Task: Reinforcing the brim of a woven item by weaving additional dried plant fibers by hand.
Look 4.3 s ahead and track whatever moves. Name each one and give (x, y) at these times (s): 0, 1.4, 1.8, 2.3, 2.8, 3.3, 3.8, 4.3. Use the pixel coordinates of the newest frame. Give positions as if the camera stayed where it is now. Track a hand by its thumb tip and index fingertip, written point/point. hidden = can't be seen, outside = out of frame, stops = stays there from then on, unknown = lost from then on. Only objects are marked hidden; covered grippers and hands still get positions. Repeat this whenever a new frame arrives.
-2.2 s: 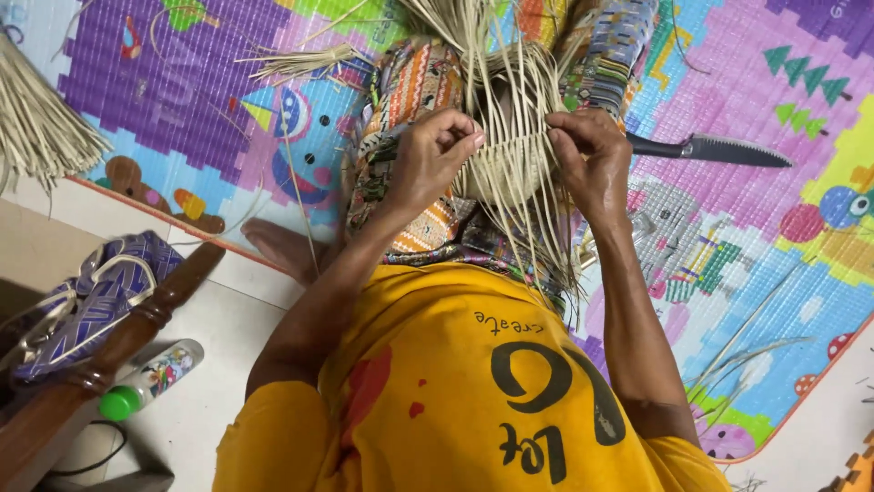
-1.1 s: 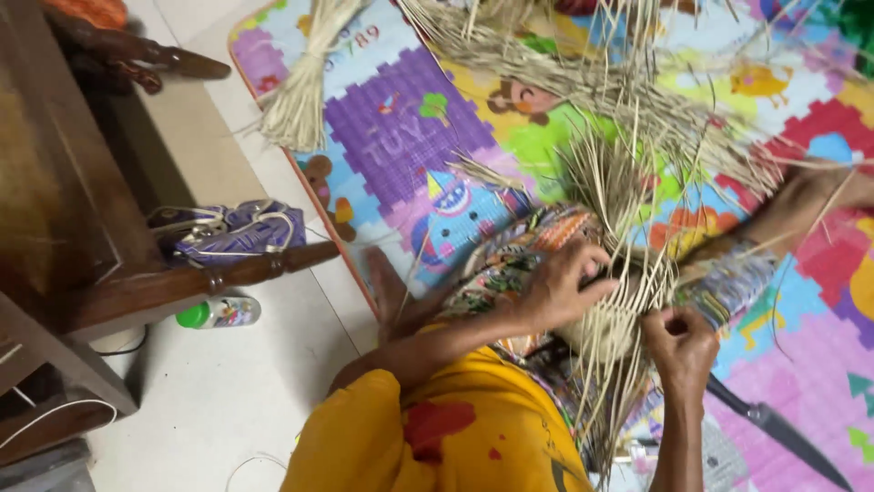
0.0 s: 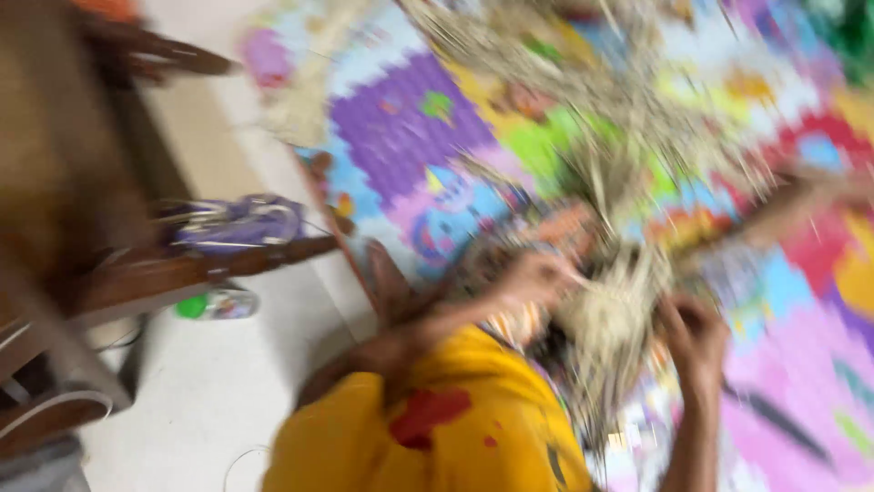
partly woven straw item with loose fibers: (612, 303) (627, 289) (629, 276) (644, 289) (625, 289) (636, 275) (655, 274) (646, 272)
left hand: (565, 284)/(571, 287) (583, 268)/(596, 265) (584, 267)/(603, 264) (590, 277)/(607, 277) (592, 273)/(609, 271) (588, 267)/(593, 265) (551, 145)/(539, 145) (478, 248)/(485, 233)
right hand: (663, 308)/(665, 305) (675, 307)/(659, 289) (600, 274)/(608, 267) (594, 320)/(590, 314) (643, 278)/(641, 272) (611, 272)/(611, 272) (620, 272)/(619, 281) (599, 278)/(603, 278)

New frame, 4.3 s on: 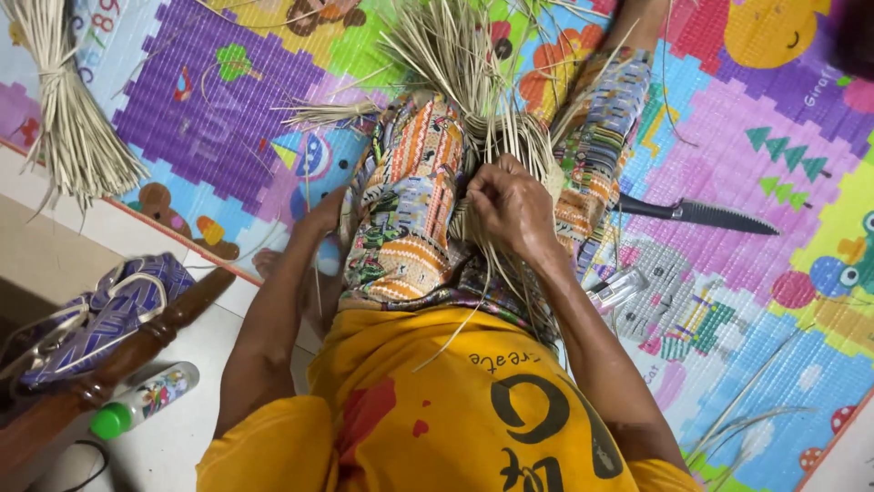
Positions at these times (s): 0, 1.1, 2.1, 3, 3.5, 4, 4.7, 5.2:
partly woven straw item with loose fibers: (513, 171) (507, 195) (497, 189) (500, 202) (509, 188) (511, 201) (515, 188) (509, 192)
left hand: (360, 208)/(360, 186) (468, 191)/(476, 170) (475, 192)/(479, 177) (483, 199)/(484, 181) (481, 195)/(483, 185) (488, 206)/(497, 151) (494, 196)/(499, 194) (500, 196)/(503, 181)
right hand: (472, 199)/(475, 198) (505, 244)/(544, 171) (496, 178)/(507, 184) (500, 194)/(524, 150) (492, 215)/(498, 214) (538, 164)/(546, 154) (516, 212)/(516, 212) (513, 193)/(516, 189)

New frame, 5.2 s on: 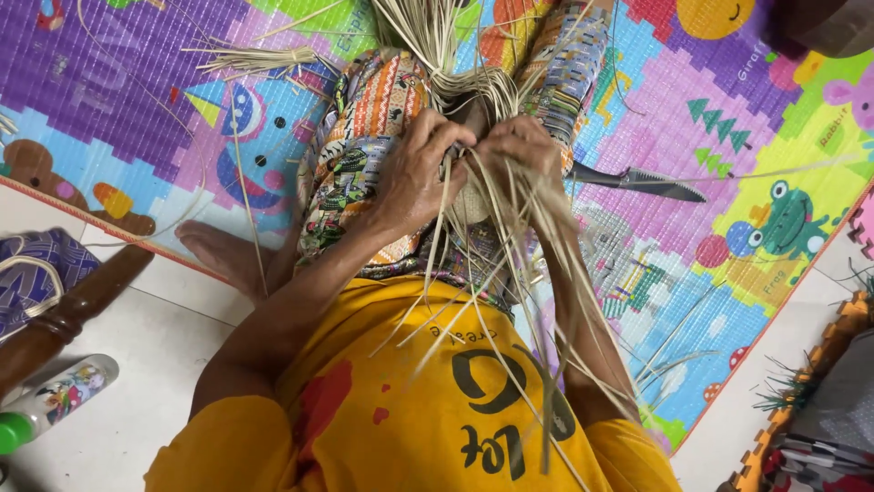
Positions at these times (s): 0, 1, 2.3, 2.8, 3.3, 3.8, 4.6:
partly woven straw item with loose fibers: (471, 153) (481, 151) (485, 163) (487, 172) (484, 165) (496, 164) (493, 163)
left hand: (462, 158)/(465, 141) (469, 156)/(469, 141) (469, 179)/(469, 110) (461, 184)/(491, 141) (456, 176)/(504, 151) (470, 172)/(506, 146) (452, 178)/(514, 161)
right hand: (476, 155)/(479, 150) (486, 146)/(485, 140) (538, 137)/(540, 132) (499, 179)/(506, 147) (492, 175)/(497, 149) (535, 145)/(534, 140) (502, 193)/(518, 139)

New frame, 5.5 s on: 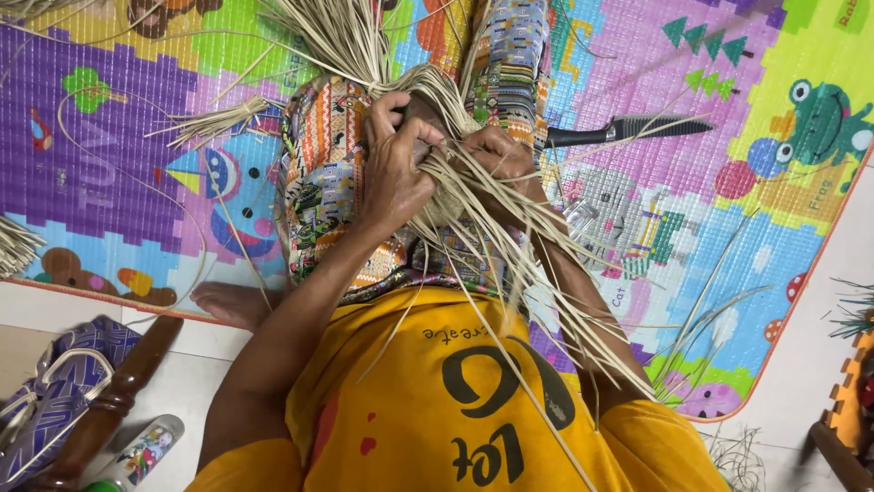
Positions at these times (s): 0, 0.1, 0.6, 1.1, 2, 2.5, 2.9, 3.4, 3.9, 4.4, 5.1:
left hand: (428, 166)/(435, 148) (433, 165)/(435, 143) (416, 153)/(433, 128) (437, 153)/(439, 139) (428, 147)/(435, 135) (449, 148)/(447, 142) (439, 150)/(439, 145) (426, 144)/(442, 129) (414, 31)/(408, 25) (377, 70)/(378, 82) (463, 133)/(451, 137)
right hand: (464, 174)/(463, 163) (466, 174)/(468, 163) (459, 138)/(467, 133) (469, 152)/(466, 141) (458, 128)/(460, 127) (472, 150)/(474, 135) (463, 136)/(461, 127) (459, 213)/(475, 153) (516, 313)/(515, 325) (582, 205)/(584, 200) (485, 167)/(477, 150)

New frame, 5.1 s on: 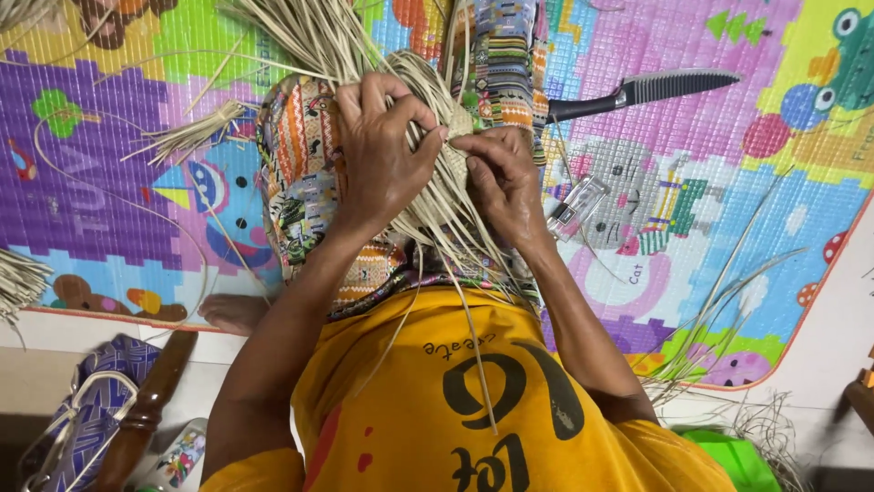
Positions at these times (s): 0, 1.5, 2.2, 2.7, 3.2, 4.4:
partly woven straw item with loose fibers: (430, 150) (418, 146) (414, 147) stops
left hand: (439, 127)/(426, 135) (437, 178)/(439, 168) (436, 179)/(434, 170) (435, 182)/(433, 175) (406, 177)/(404, 170) (372, 170)/(374, 158)
right hand: (468, 163)/(456, 145) (445, 146)/(461, 137) (448, 135)/(464, 137) (447, 145)/(459, 140) stops

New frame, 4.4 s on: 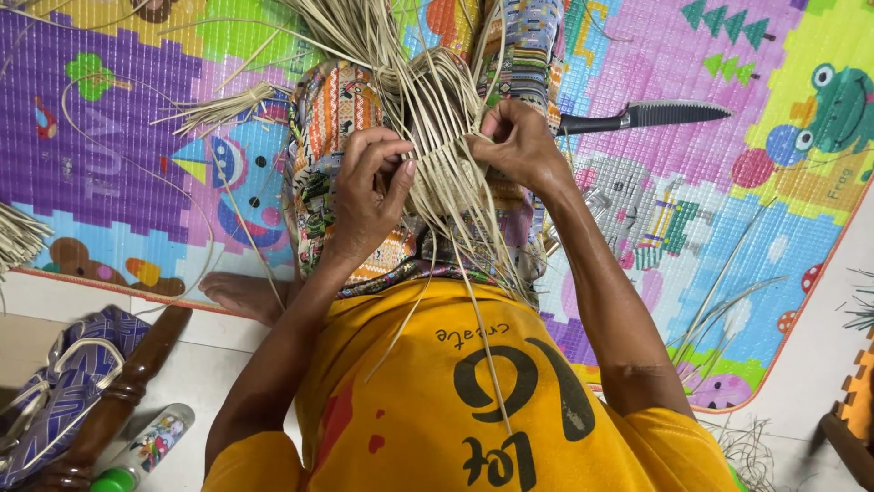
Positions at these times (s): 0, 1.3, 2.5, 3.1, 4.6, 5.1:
left hand: (408, 160)/(410, 149) (493, 206)/(487, 180) (495, 192)/(493, 166) (477, 119)/(484, 110) (455, 122)/(453, 120) (392, 156)/(391, 161)
right hand: (470, 145)/(487, 139) (482, 107)/(480, 105) (487, 129)/(488, 124) (496, 104)/(499, 110) (481, 128)/(479, 114) (482, 111)/(483, 96)

